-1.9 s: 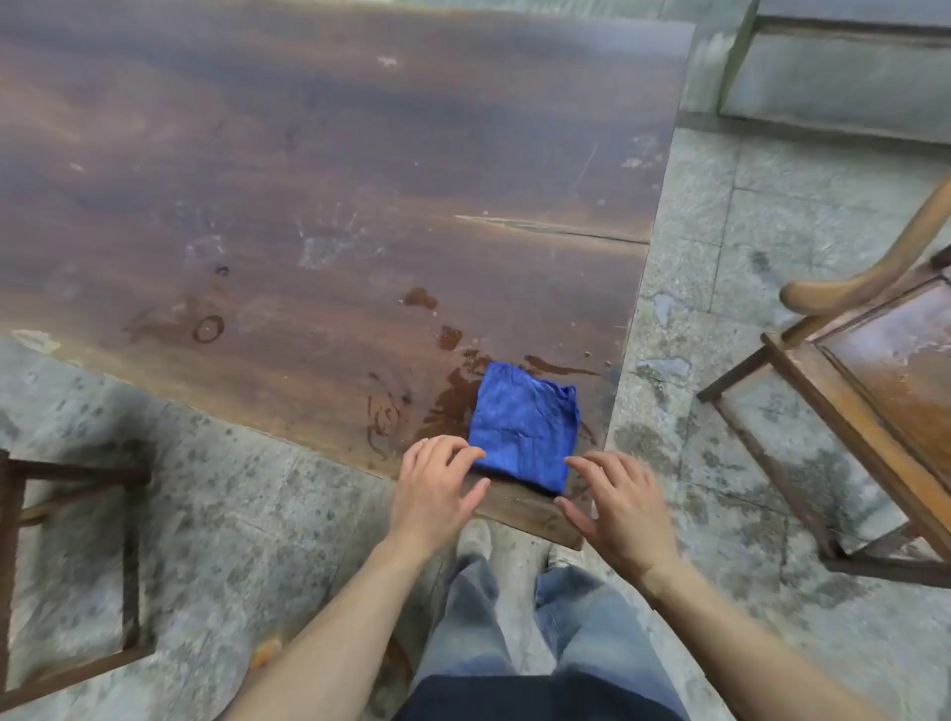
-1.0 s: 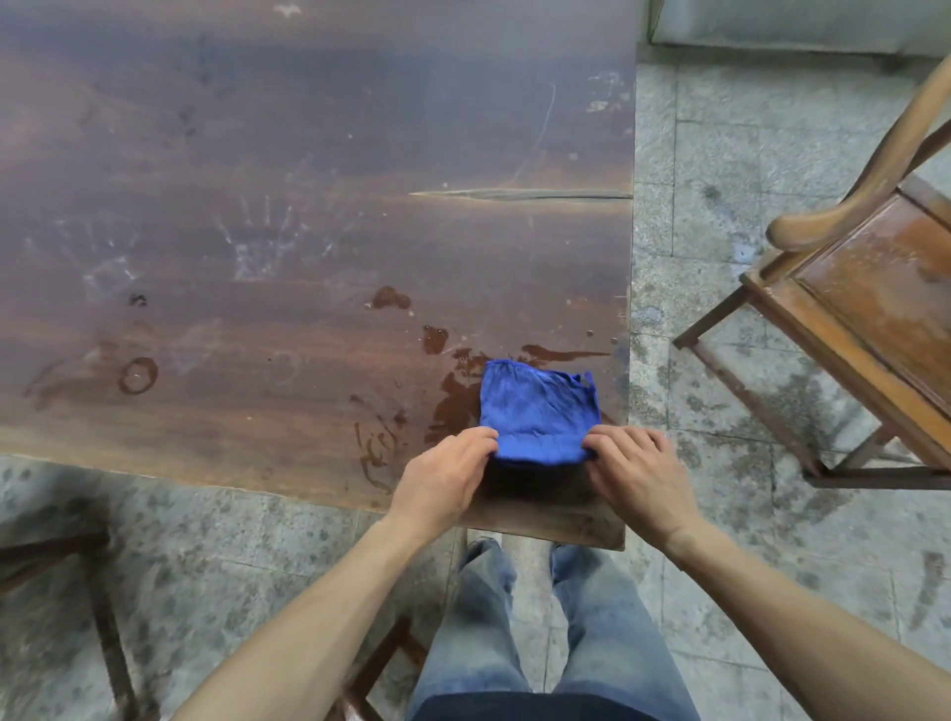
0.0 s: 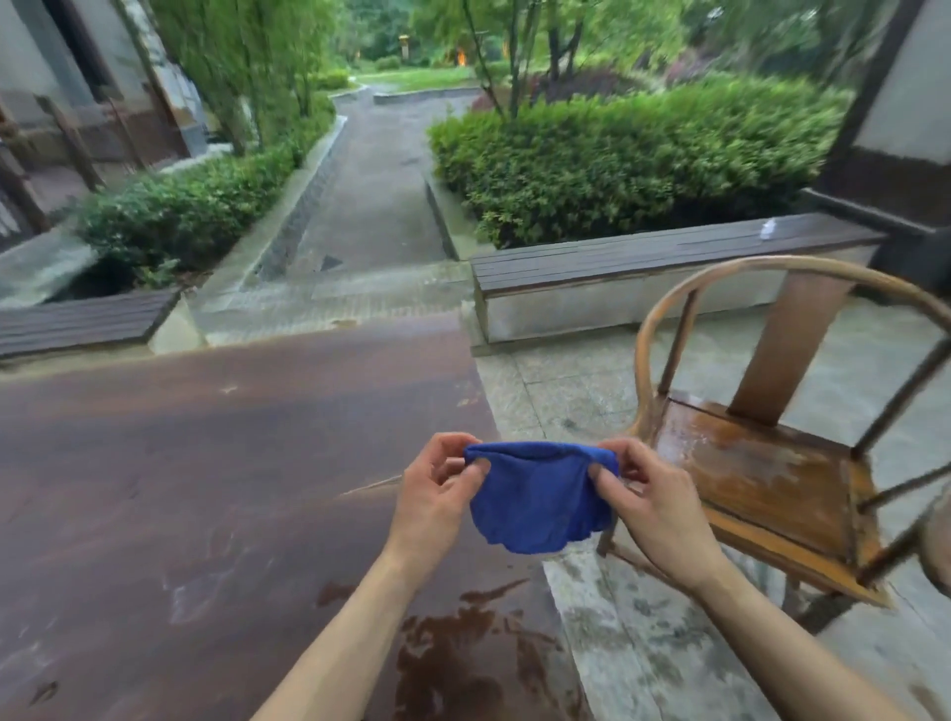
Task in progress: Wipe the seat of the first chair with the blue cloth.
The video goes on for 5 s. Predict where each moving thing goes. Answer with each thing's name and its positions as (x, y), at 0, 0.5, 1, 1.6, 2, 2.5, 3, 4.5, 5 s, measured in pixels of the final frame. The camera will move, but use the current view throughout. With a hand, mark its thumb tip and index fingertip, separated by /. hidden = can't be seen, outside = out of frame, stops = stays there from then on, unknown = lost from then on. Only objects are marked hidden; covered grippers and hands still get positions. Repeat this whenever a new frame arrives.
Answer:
blue cloth: (541, 495) (833, 548) outside (912, 400) (842, 329) (809, 357) (725, 490) (698, 402) (695, 460)
left hand: (489, 464)/(488, 455) (763, 485)/(765, 469) outside (847, 362)/(858, 350) (801, 306)/(813, 291) (773, 335)/(776, 331) (699, 470)/(701, 467) (704, 401)/(694, 396) (695, 477)/(686, 459)
right hand: (599, 472)/(593, 463) (916, 532)/(933, 522) outside outside (887, 322)/(895, 304) (841, 354)/(846, 339) (743, 488)/(746, 478) (772, 486)/(786, 479) (772, 485)/(785, 478)

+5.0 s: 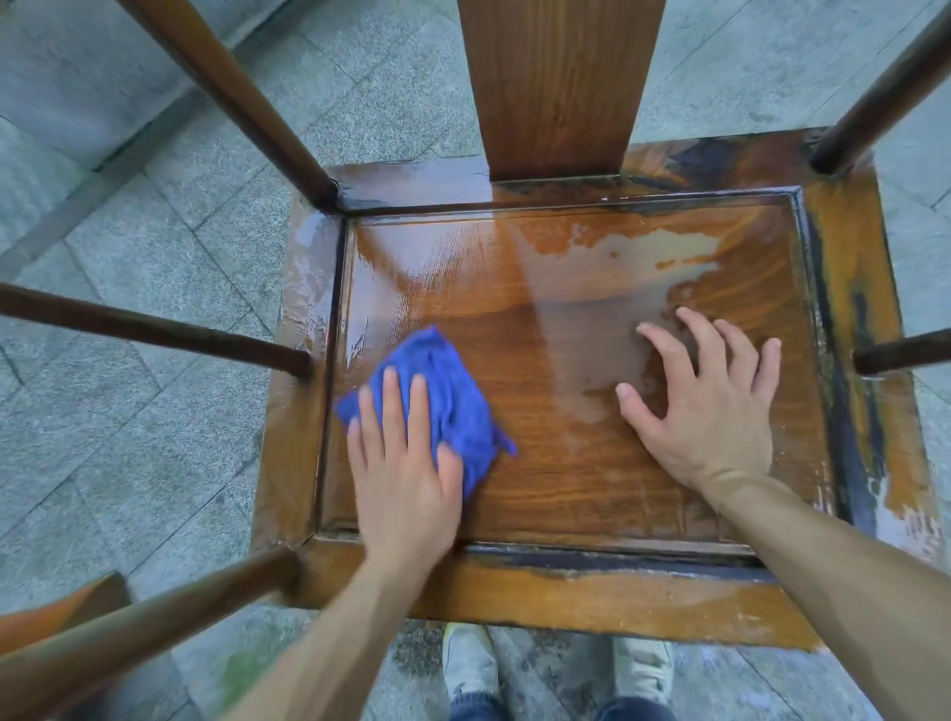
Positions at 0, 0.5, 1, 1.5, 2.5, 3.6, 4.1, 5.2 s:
blue cloth: (426, 413) (494, 426) (669, 209) (717, 179) (588, 436) (736, 509) (360, 507) (529, 281)
left hand: (441, 463)/(413, 405) (565, 457)/(503, 383) (729, 223)/(672, 169) (776, 207)/(729, 150) (622, 497)/(642, 428) (708, 571)/(758, 523) (419, 538)/(393, 472) (591, 305)/(582, 251)
right hand: (625, 387)/(652, 334) (702, 358)/(743, 313) (702, 358)/(757, 298) (706, 359)/(761, 299) (720, 347)/(760, 298) (755, 348)/(778, 299) (687, 373)/(694, 331) (677, 352)/(688, 305)

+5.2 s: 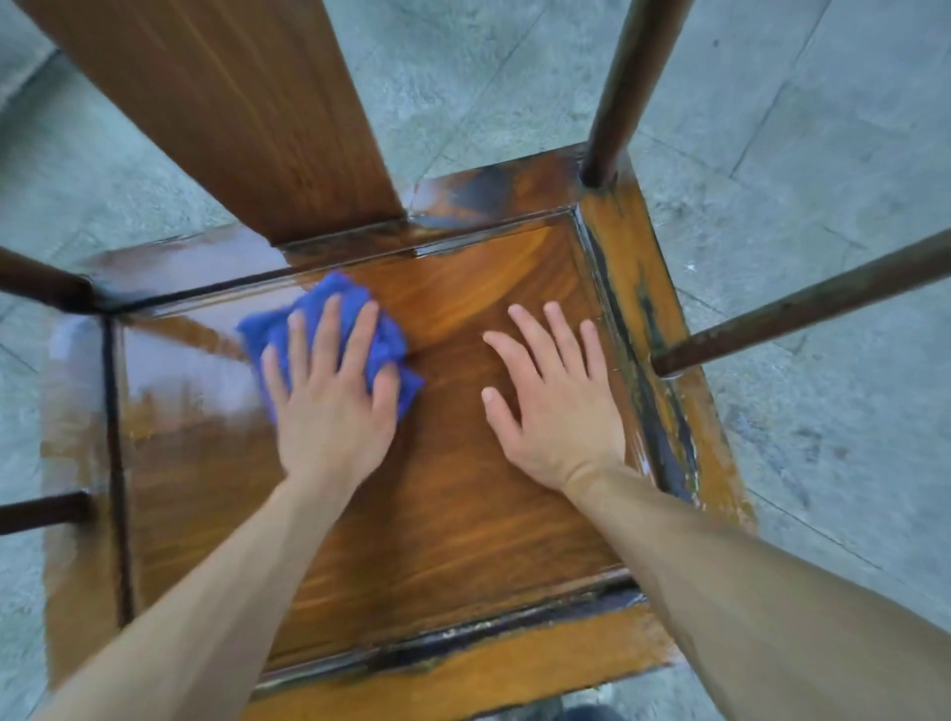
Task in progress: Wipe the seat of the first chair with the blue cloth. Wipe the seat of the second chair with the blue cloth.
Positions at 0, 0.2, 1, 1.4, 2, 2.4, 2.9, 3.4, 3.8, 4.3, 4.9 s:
blue cloth: (330, 349) (507, 246) (400, 587) (412, 631) hidden hidden hidden hidden hidden hidden hidden
left hand: (401, 360)/(385, 303) (552, 286)/(559, 237) (496, 647)/(455, 553) (366, 626)/(320, 543) unknown
right hand: (496, 389)/(500, 336) (525, 360)/(548, 322) (440, 565)/(435, 525) (449, 622)/(462, 530) unknown

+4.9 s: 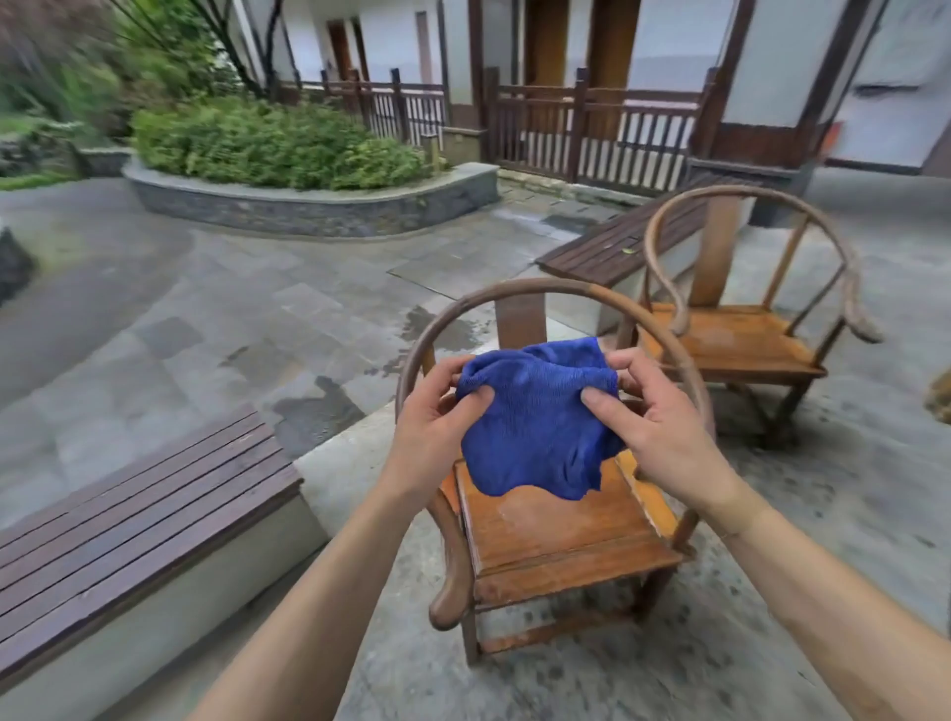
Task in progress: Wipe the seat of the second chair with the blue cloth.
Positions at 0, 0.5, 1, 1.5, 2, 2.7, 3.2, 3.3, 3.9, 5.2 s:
blue cloth: (538, 416) (554, 411) (574, 391) (557, 477) (536, 555) (517, 505) (483, 441) (483, 442) (543, 595) (501, 524)
left hand: (487, 391)/(492, 367) (512, 379)/(522, 360) (542, 371)/(552, 358) (529, 469)/(531, 459) (512, 545)/(505, 536) (532, 510)/(517, 490) (478, 436)/(471, 445) (485, 441)/(478, 440) (556, 613)/(550, 585) (521, 537)/(503, 518)
right hand: (583, 391)/(587, 379) (595, 384)/(598, 373) (599, 366)/(600, 359) (570, 459)/(569, 450) (546, 537)/(546, 531) (560, 483)/(557, 468) (560, 482)/(557, 468) (560, 482)/(557, 468) (596, 487)/(594, 474) (594, 485)/(598, 473)

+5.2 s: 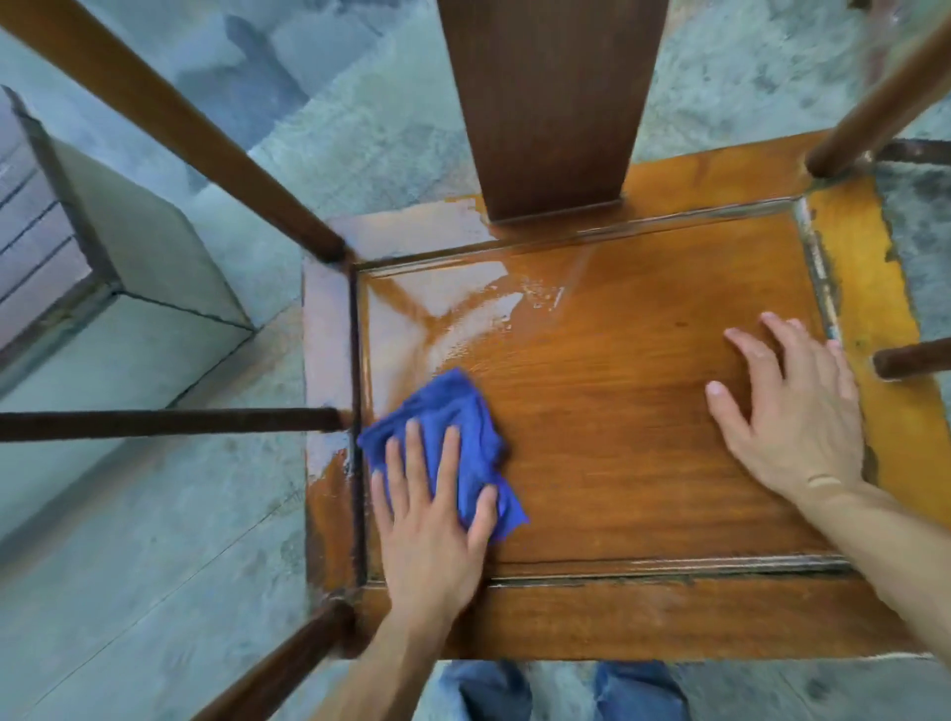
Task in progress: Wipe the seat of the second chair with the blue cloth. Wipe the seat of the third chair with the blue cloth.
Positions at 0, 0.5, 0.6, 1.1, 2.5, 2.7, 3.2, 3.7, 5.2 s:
blue cloth: (440, 455) (446, 299) (539, 276) (798, 241) (751, 555) (846, 552) (540, 572) (532, 586) hidden
left hand: (483, 492)/(447, 435) (520, 330)/(472, 276) (586, 315)/(559, 249) (779, 292)/(807, 250) (785, 629)/(800, 560) (860, 604)/(869, 551) (572, 637)/(571, 562) (495, 559)/(484, 532) unknown
right hand: (719, 378)/(740, 330) (688, 370)/(711, 317) (688, 372)/(715, 313) (706, 367)/(749, 299) (708, 369)/(713, 304) (723, 385)/(718, 317) (657, 485)/(660, 432) (575, 588)/(579, 536) unknown

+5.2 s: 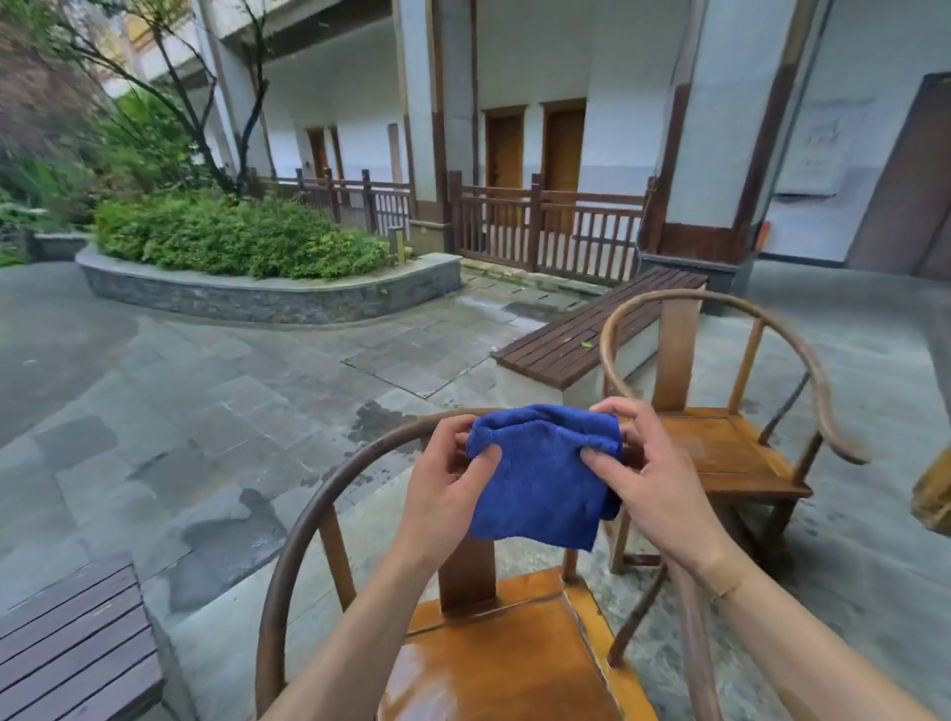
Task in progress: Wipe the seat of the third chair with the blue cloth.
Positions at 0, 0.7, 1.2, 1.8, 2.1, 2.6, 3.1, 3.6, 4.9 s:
blue cloth: (542, 474) outside outside outside outside outside (926, 325) (835, 300) (723, 425)
left hand: (497, 447)/(498, 427) outside outside outside outside outside (890, 311)/(890, 302) (812, 288)/(811, 281) (701, 422)/(703, 417)
right hand: (584, 453)/(590, 416) outside outside outside outside outside outside (855, 294)/(860, 279) (728, 416)/(723, 409)

